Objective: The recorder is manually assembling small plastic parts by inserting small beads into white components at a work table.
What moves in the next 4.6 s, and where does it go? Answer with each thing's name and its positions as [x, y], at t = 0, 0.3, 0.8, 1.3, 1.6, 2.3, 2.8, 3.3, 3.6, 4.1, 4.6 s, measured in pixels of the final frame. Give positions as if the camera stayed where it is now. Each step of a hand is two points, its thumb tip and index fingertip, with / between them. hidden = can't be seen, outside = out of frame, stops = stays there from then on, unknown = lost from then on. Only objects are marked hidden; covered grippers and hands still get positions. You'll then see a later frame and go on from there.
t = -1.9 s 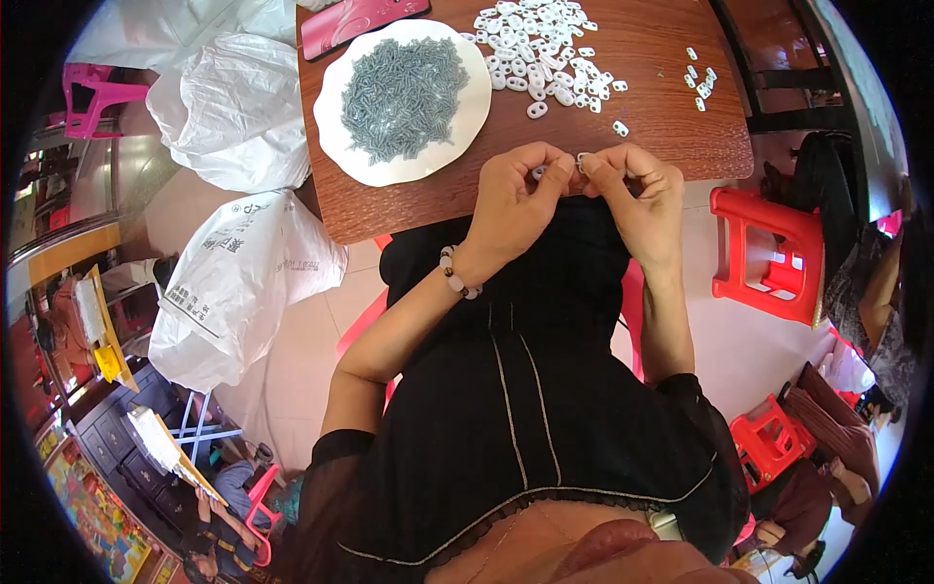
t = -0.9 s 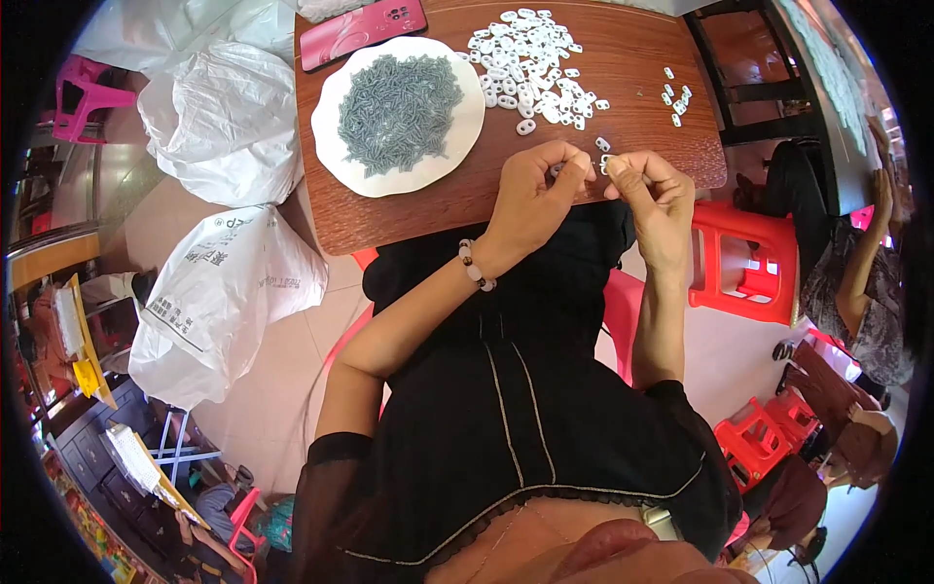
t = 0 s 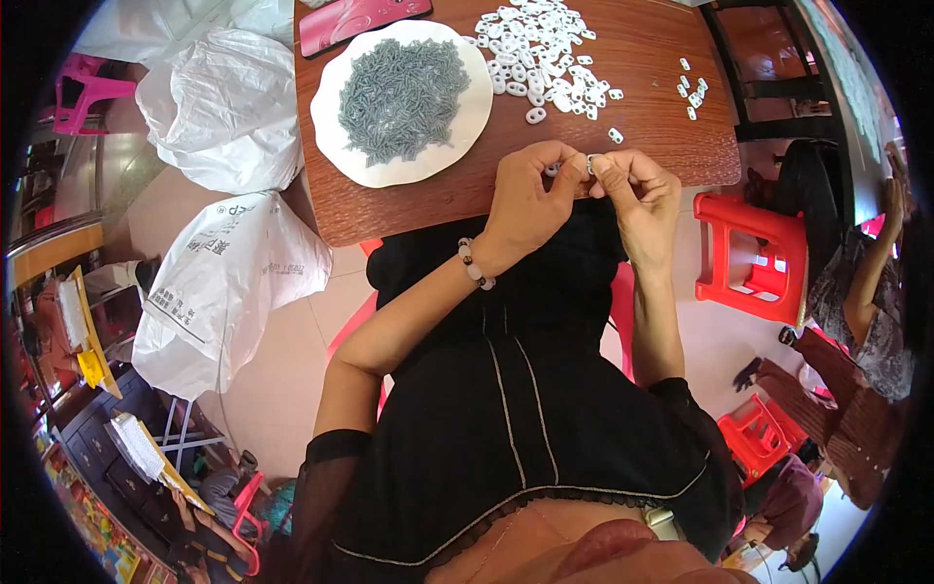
white oval two-hole plastic piece: [593, 165] [589, 160] [586, 161] [587, 155] [593, 149] [597, 148] [586, 111] hidden hidden hidden hidden
white rounded plastic shell: [552, 169] [550, 172] [543, 172] [543, 166] [538, 163] [528, 158] [514, 169] [451, 147] [440, 143] [408, 134] [382, 128]
left hand: [582, 162]/[580, 174] [579, 166]/[579, 177] [573, 162]/[575, 180] [572, 152]/[574, 173] [568, 141]/[577, 169] [557, 152]/[561, 154] [542, 160]/[546, 167] [442, 122]/[470, 121] [424, 117]/[450, 114] [408, 114]/[401, 128] [404, 113]/[402, 115]
right hand: [599, 161]/[593, 171] [595, 158]/[589, 168] [593, 160]/[589, 170] [593, 153]/[587, 162] [602, 146]/[590, 155] [605, 146]/[594, 153] [592, 114]/[598, 116] [545, 106]/[547, 97] [487, 132]/[487, 114] [455, 75]/[451, 59] [441, 85]/[441, 77]

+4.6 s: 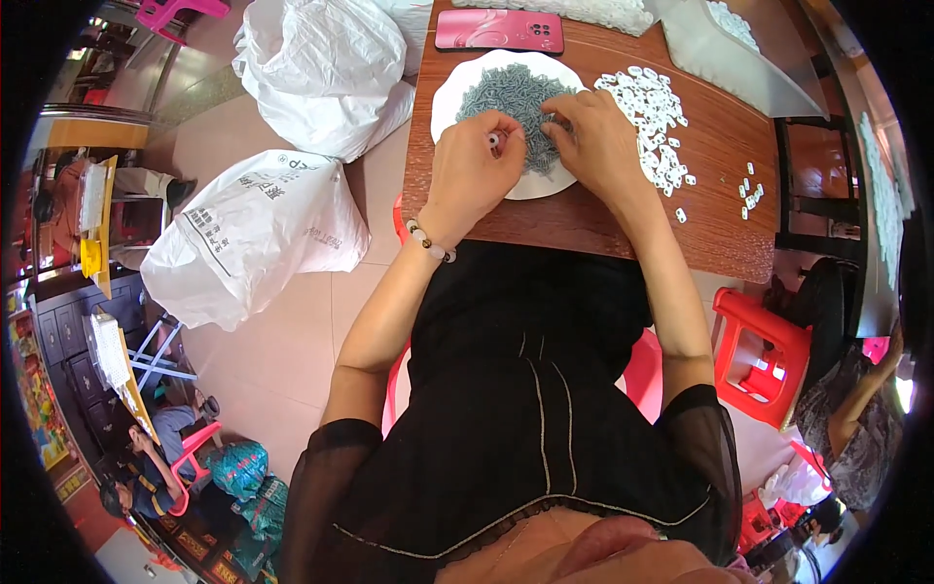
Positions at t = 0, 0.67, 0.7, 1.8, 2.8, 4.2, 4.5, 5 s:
white rounded plastic shell: [495, 140] [492, 137] [491, 136] [505, 132] [508, 138] [552, 176] [588, 221] [592, 238]
pinch of small gray beads: hidden [541, 118] [541, 118] [547, 120] [543, 126] [600, 188] [614, 215] [632, 255]
left hand: [520, 135]/[514, 136] [524, 132]/[525, 132] [523, 131]/[524, 132] [547, 133]/[536, 133] [540, 128]/[541, 136] [598, 172]/[579, 179] [632, 233]/[615, 239] [627, 252]/[617, 256]
right hand: [555, 122]/[558, 116] [551, 121]/[553, 118] [551, 121]/[553, 118] [556, 117]/[552, 119] [556, 127]/[550, 126] [610, 202]/[615, 199] [639, 251]/[648, 246] [643, 267]/[651, 263]

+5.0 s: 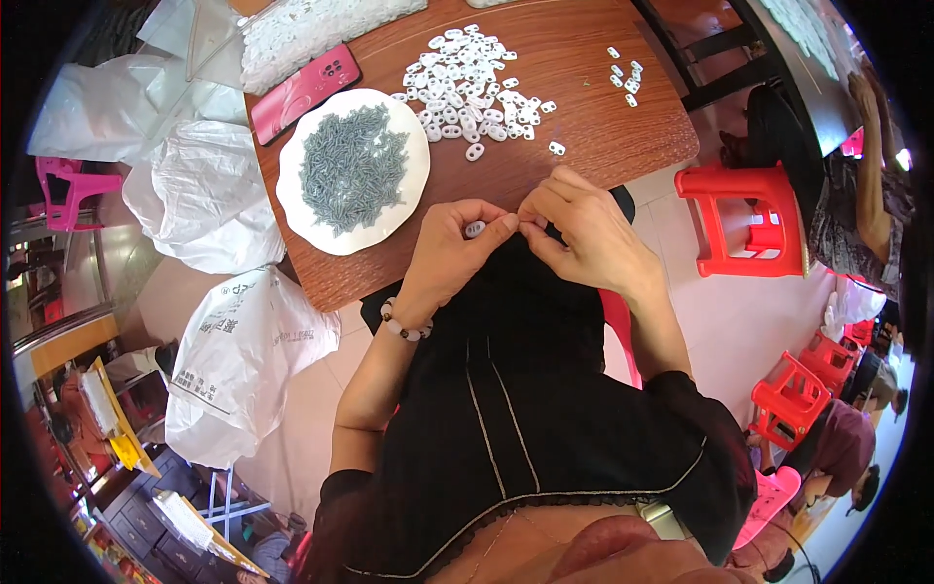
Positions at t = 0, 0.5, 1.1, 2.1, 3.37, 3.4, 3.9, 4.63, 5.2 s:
white rounded plastic shell: [474, 228] [466, 219] hidden [463, 229] hidden hidden hidden hidden [468, 183]
pinch of small gray beads: [520, 222] [510, 208] [500, 207] hidden hidden hidden hidden hidden hidden
left hand: [514, 222]/[512, 229] [504, 208]/[506, 212] [491, 205]/[498, 213] [496, 211]/[500, 221] [507, 183]/[509, 192] [509, 182]/[511, 192] [503, 163]/[505, 174] [464, 159]/[470, 165] [508, 164]/[508, 168]
right hand: [535, 227]/[540, 220] [528, 205]/[528, 188] [518, 205]/[520, 198] [533, 112]/[535, 101] [533, 123]/[528, 109] [535, 121]/[530, 108] [516, 134]/[507, 136] [508, 142]/[507, 143] [543, 161]/[540, 167]

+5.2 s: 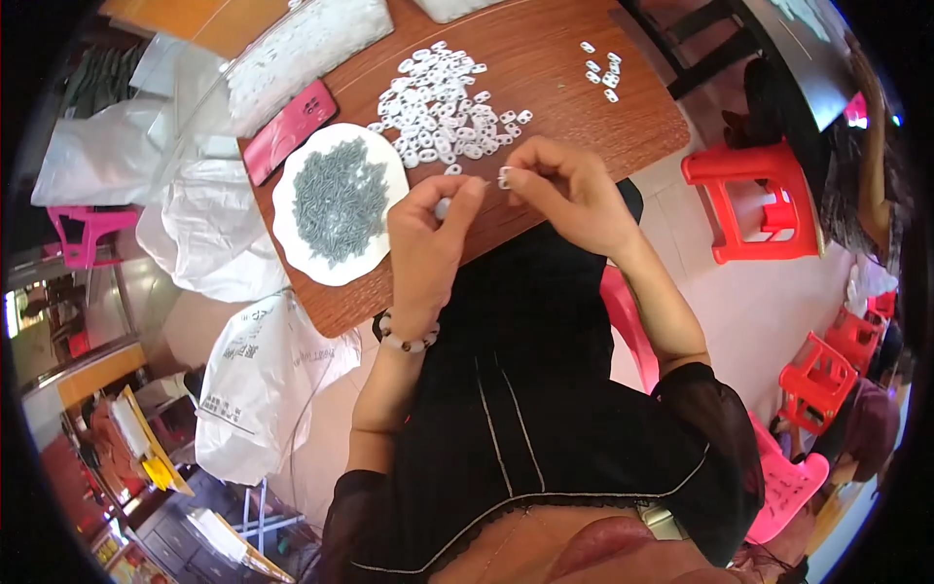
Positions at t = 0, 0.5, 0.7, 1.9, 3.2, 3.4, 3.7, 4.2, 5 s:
white oval two-hole plastic piece: [505, 178] [506, 209] [500, 210] [469, 231] stops
white rounded plastic shell: [442, 209] [490, 191] [489, 194] [486, 209] [483, 213] [483, 214] stops
left hand: [478, 185]/[481, 188] [523, 169]/[528, 176] [533, 162]/[544, 171] [517, 189]/[523, 198] [519, 195]/[519, 204] [521, 196]/[519, 206] [518, 196]/[516, 206] [497, 191]/[520, 206] [510, 200]/[509, 204]
right hand: [513, 178]/[512, 183] [555, 186]/[565, 188] [549, 186]/[557, 185] [541, 182]/[549, 192] [537, 192]/[547, 198] [537, 193]/[547, 199] [533, 194]/[543, 201] stops

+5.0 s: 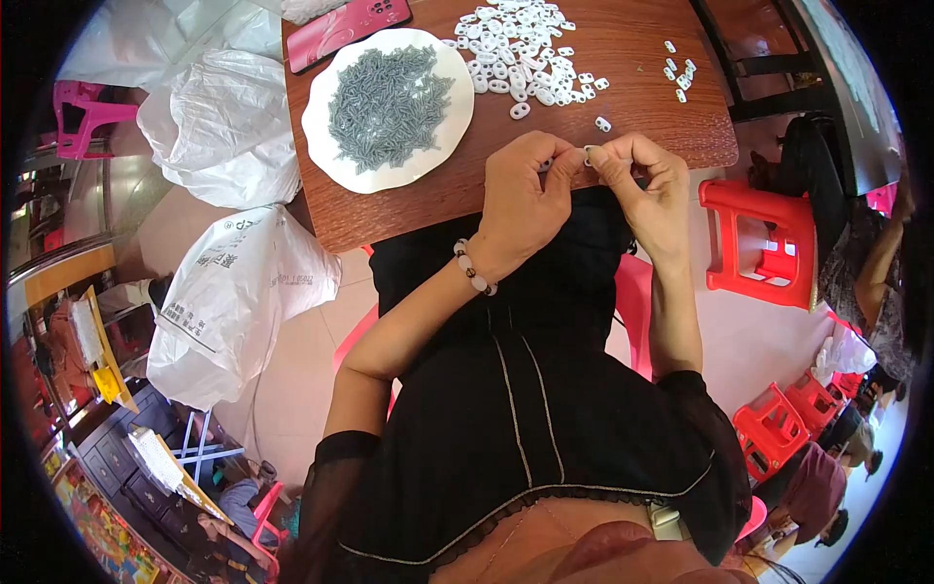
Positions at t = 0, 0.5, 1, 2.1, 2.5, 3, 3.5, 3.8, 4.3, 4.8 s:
white oval two-hole plastic piece: [590, 155] [593, 163] [609, 154] [596, 111] [644, 103] [680, 92] stops
white rounded plastic shell: [544, 166] [546, 166] [547, 166] [526, 153] hidden hidden hidden hidden hidden hidden
left hand: [578, 153]/[572, 158] [574, 159]/[572, 164] [579, 151]/[574, 158] [557, 132]/[564, 155] [524, 139]/[533, 158] [528, 147]/[534, 171] [536, 158]/[542, 184] [530, 164]/[539, 184] [517, 168]/[524, 177] [514, 170]/[524, 179]
right hand: [595, 154]/[601, 163] [594, 160]/[600, 171] [597, 152]/[597, 164] [593, 131]/[594, 147] [631, 119]/[641, 127] [660, 105]/[668, 111] [547, 183]/[549, 169] [555, 176]/[559, 172] [625, 98]/[626, 86] [612, 84]/[616, 77]

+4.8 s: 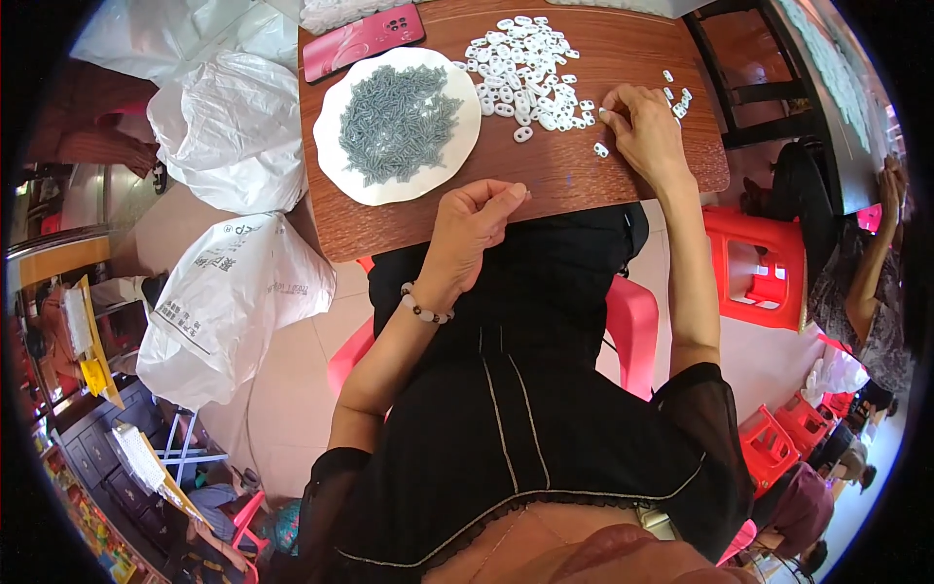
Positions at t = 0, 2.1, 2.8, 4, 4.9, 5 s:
white oval two-hole plastic piece: [603, 112] [584, 183] [581, 185] [581, 173] stops
left hand: [516, 190]/[524, 200] [569, 188]/[566, 198] unknown
right hand: [611, 111]/[615, 105] [591, 186]/[591, 195] [589, 189]/[589, 201] [587, 178]/[585, 185] stops

